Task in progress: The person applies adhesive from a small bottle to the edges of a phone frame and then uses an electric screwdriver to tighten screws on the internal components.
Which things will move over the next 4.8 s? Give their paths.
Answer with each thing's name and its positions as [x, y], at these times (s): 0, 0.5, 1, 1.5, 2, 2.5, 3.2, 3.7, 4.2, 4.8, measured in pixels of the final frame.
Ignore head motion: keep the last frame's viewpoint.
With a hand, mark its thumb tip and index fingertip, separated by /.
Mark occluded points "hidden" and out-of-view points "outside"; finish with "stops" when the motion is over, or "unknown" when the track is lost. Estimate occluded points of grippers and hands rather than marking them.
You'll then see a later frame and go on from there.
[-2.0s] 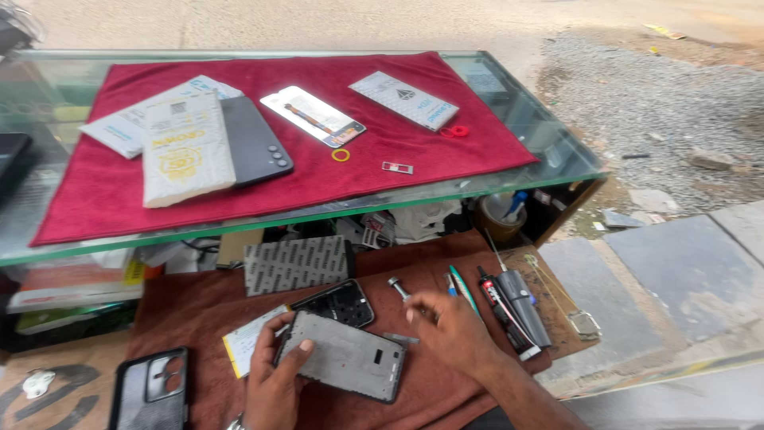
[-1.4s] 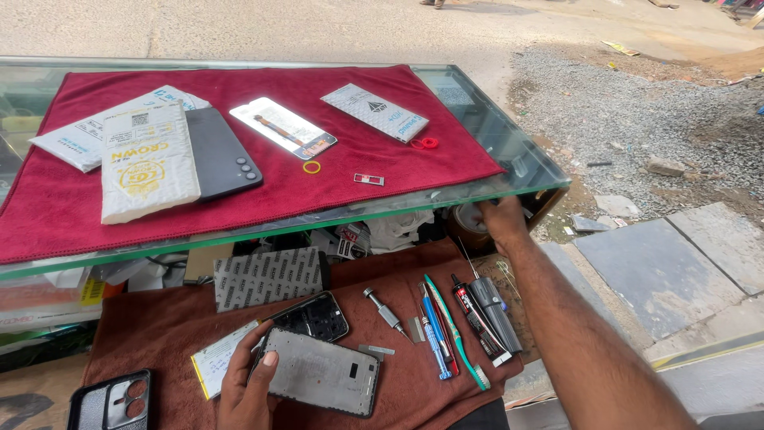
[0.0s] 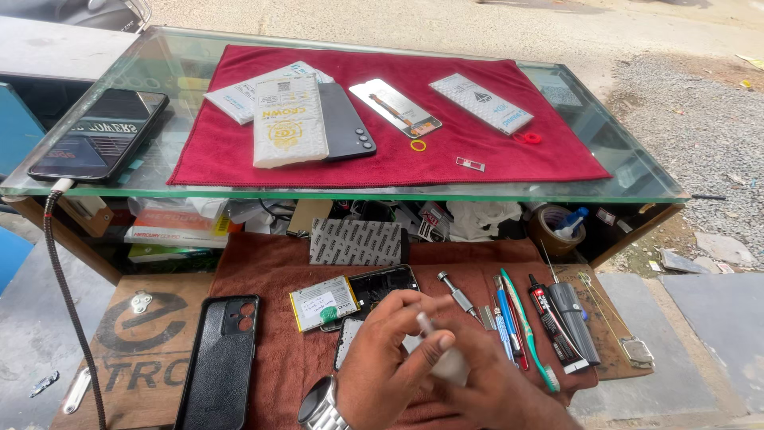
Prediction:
gray phone frame with black rim: [350, 343] [350, 343] [350, 343] [350, 343] [350, 343] [350, 343] [414, 354] [356, 306] [303, 260] [230, 298]
needle-tip plastic adhesive bottle: [448, 362] [437, 364] [395, 350] [390, 345] [444, 337] [474, 325] [476, 327] [513, 329] [467, 329] [447, 348]
thin translucent needle cap: [425, 324] hidden hidden hidden hidden hidden [289, 351] hidden hidden hidden
left hand: [448, 339]/[449, 312] [225, 313]/[280, 339] [281, 284]/[279, 301] [215, 293]/[255, 299] [361, 394]/[356, 333] [325, 313]/[311, 323] [365, 362]/[371, 316] unknown
right hand: [432, 376]/[425, 331] [423, 385]/[421, 344] [389, 366]/[393, 322] [388, 361]/[388, 317] [456, 332]/[439, 301] [489, 316]/[464, 297] [488, 321]/[460, 306] [521, 324]/[490, 303] [468, 341]/[454, 307] [439, 369]/[455, 310]

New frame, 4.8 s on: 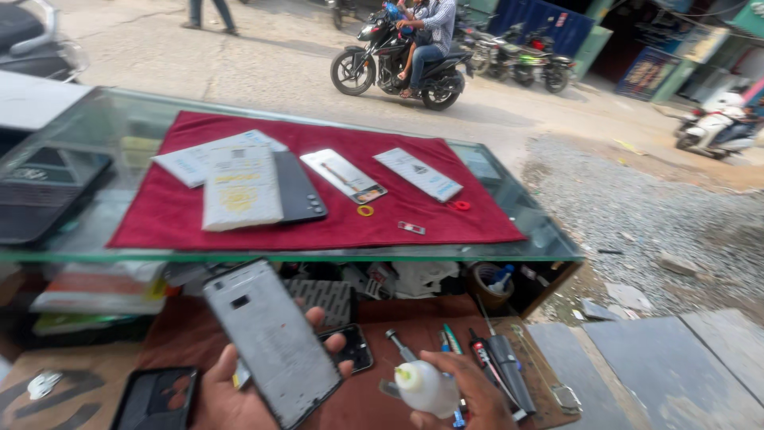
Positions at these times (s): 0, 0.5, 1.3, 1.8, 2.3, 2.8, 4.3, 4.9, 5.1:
gray phone frame with black rim: [272, 343] [270, 323] [262, 321] [269, 321] [299, 335] [307, 340] [319, 347] [326, 353] [327, 354]
needle-tip plastic adhesive bottle: [429, 388] [447, 375] [442, 370] [436, 391] [430, 399] [427, 404] [437, 395] [434, 394] [420, 401]
left hand: [232, 338]/[283, 295] [230, 327]/[302, 280] [225, 334]/[299, 277] [234, 333]/[308, 272] [262, 313]/[337, 290] [274, 314]/[349, 300] [292, 316]/[358, 329] [295, 316]/[362, 332] [298, 317]/[366, 333]
right hand: [418, 411]/[430, 352] [454, 399]/[447, 347] [453, 396]/[441, 340] [428, 413]/[436, 350] [424, 426]/[431, 358] outside/[425, 363] [449, 423]/[438, 363] [434, 425]/[433, 359] [418, 429]/[421, 363]

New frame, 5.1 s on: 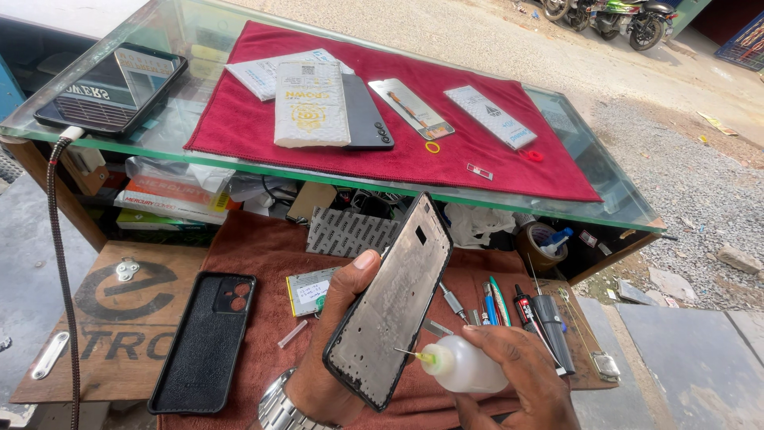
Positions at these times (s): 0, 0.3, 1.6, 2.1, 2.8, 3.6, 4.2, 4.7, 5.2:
gray phone frame with black rim: [388, 301] [390, 303] [393, 309] [394, 316] [389, 320] [424, 354] [405, 270] [341, 254] [338, 251]
needle-tip plastic adhesive bottle: [464, 365] [488, 345] [508, 330] [523, 322] [538, 314] [530, 336] [466, 356] [458, 360] [451, 370]
left hand: [356, 260]/[419, 288] [359, 259]/[422, 295] [365, 258]/[429, 300] [374, 262]/[423, 310] [369, 264]/[412, 311] [403, 277]/[461, 335] [341, 256]/[435, 269] [298, 250]/[376, 232] [300, 253]/[371, 228]
right hand: [458, 393]/[470, 328] [476, 368]/[492, 315] [494, 356]/[513, 299] [506, 345]/[531, 294] [519, 336]/[547, 287] [541, 355]/[527, 296] [484, 363]/[460, 311] [441, 383]/[455, 324] [438, 393]/[448, 331]

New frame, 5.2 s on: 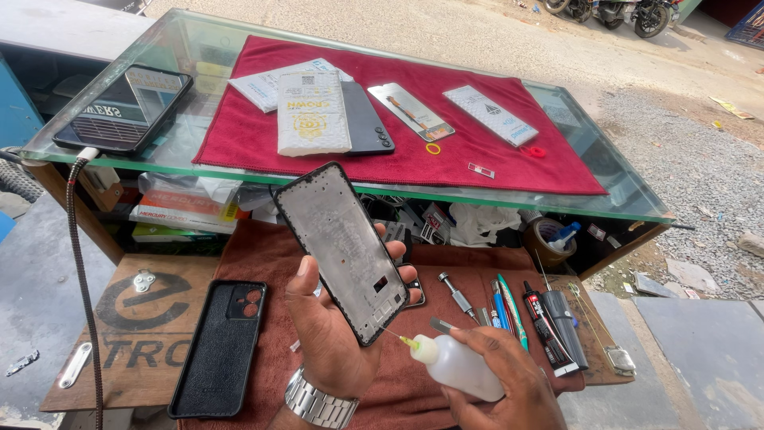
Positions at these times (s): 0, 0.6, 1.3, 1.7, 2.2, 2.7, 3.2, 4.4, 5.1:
gray phone frame with black rim: [340, 254] [349, 251] [351, 251] [348, 251] [334, 254] [355, 254] [356, 252] [366, 254] [369, 255]
needle-tip plastic adhesive bottle: [460, 367] [472, 360] [477, 353] [468, 362] [459, 362] [475, 357] [477, 358] [478, 353] [481, 352]
left hand: [302, 258]/[372, 230] [316, 254]/[376, 230] [321, 251]/[380, 229] [312, 258]/[378, 229] [296, 267]/[370, 231] [333, 267]/[383, 233] [333, 264]/[383, 231] [345, 267]/[391, 236] [351, 268]/[396, 239]
right hand: [448, 390]/[454, 328] [464, 382]/[469, 323] [470, 378]/[471, 315] [459, 383]/[467, 325] [450, 381]/[459, 328] [472, 380]/[470, 324] [479, 380]/[477, 328] [478, 378]/[471, 323] [478, 376]/[476, 319]

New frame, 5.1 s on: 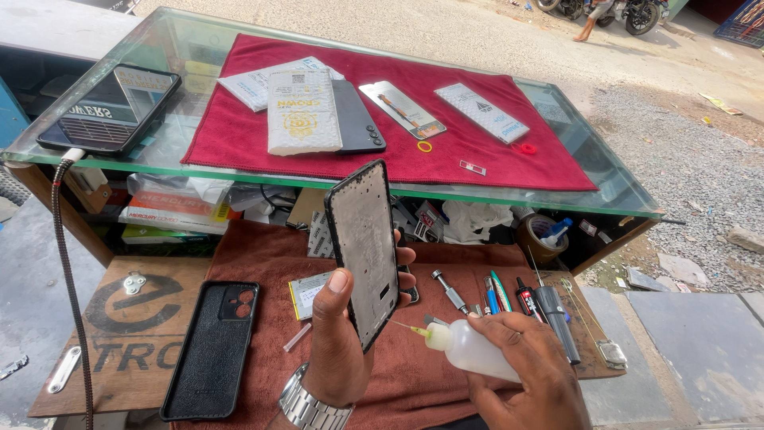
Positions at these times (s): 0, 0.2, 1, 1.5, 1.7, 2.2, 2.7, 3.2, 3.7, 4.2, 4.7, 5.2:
gray phone frame with black rim: [362, 254] [362, 255] [364, 255] [356, 253] [354, 252] [358, 255] [364, 251] [367, 252] [374, 255] [381, 262] [388, 269] [395, 276]
needle-tip plastic adhesive bottle: [475, 350] [476, 350] [475, 348] [481, 339] [483, 340] [486, 338] [484, 344] [481, 345] [484, 342] [487, 339] [493, 336] [502, 330]
left hand: [343, 268]/[389, 238] [342, 267]/[389, 237] [343, 267]/[389, 237] [331, 257]/[385, 235] [326, 258]/[383, 235] [334, 259]/[388, 237] [337, 254]/[382, 246] [339, 257]/[383, 249] [343, 255]/[389, 255] [354, 256]/[398, 263] [362, 261]/[406, 274] [372, 265]/[413, 286]
right hand: [472, 374]/[470, 317] [477, 375]/[470, 317] [472, 371]/[469, 315] [476, 364]/[476, 306] [476, 363]/[477, 306] [481, 361]/[481, 306] [483, 372]/[480, 314] [481, 371]/[473, 317] [483, 366]/[478, 313] [488, 364]/[483, 315] [493, 359]/[490, 308] [499, 352]/[500, 304]

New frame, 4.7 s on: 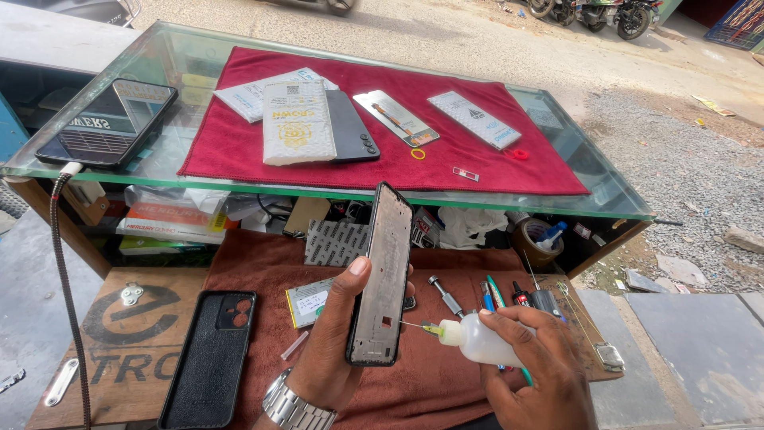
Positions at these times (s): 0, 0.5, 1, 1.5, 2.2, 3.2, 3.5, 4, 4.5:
gray phone frame with black rim: [381, 275] [388, 281] [393, 285] [397, 292] [401, 300] [404, 309] stops
needle-tip plastic adhesive bottle: [487, 339] [496, 333] [503, 327] [507, 323] [520, 314] [536, 302] [541, 300] stops
left hand: [354, 267]/[399, 279] [364, 271]/[406, 291] [368, 274]/[407, 296] [372, 275]/[412, 297] [378, 279]/[414, 305] [386, 287]/[415, 305] [377, 282]/[427, 305] stops
right hand: [488, 363]/[483, 312] [493, 355]/[493, 307] [497, 349]/[500, 302] [499, 343]/[507, 296] [512, 332]/[525, 288] [524, 322]/[544, 277] [530, 318]/[548, 274] stops

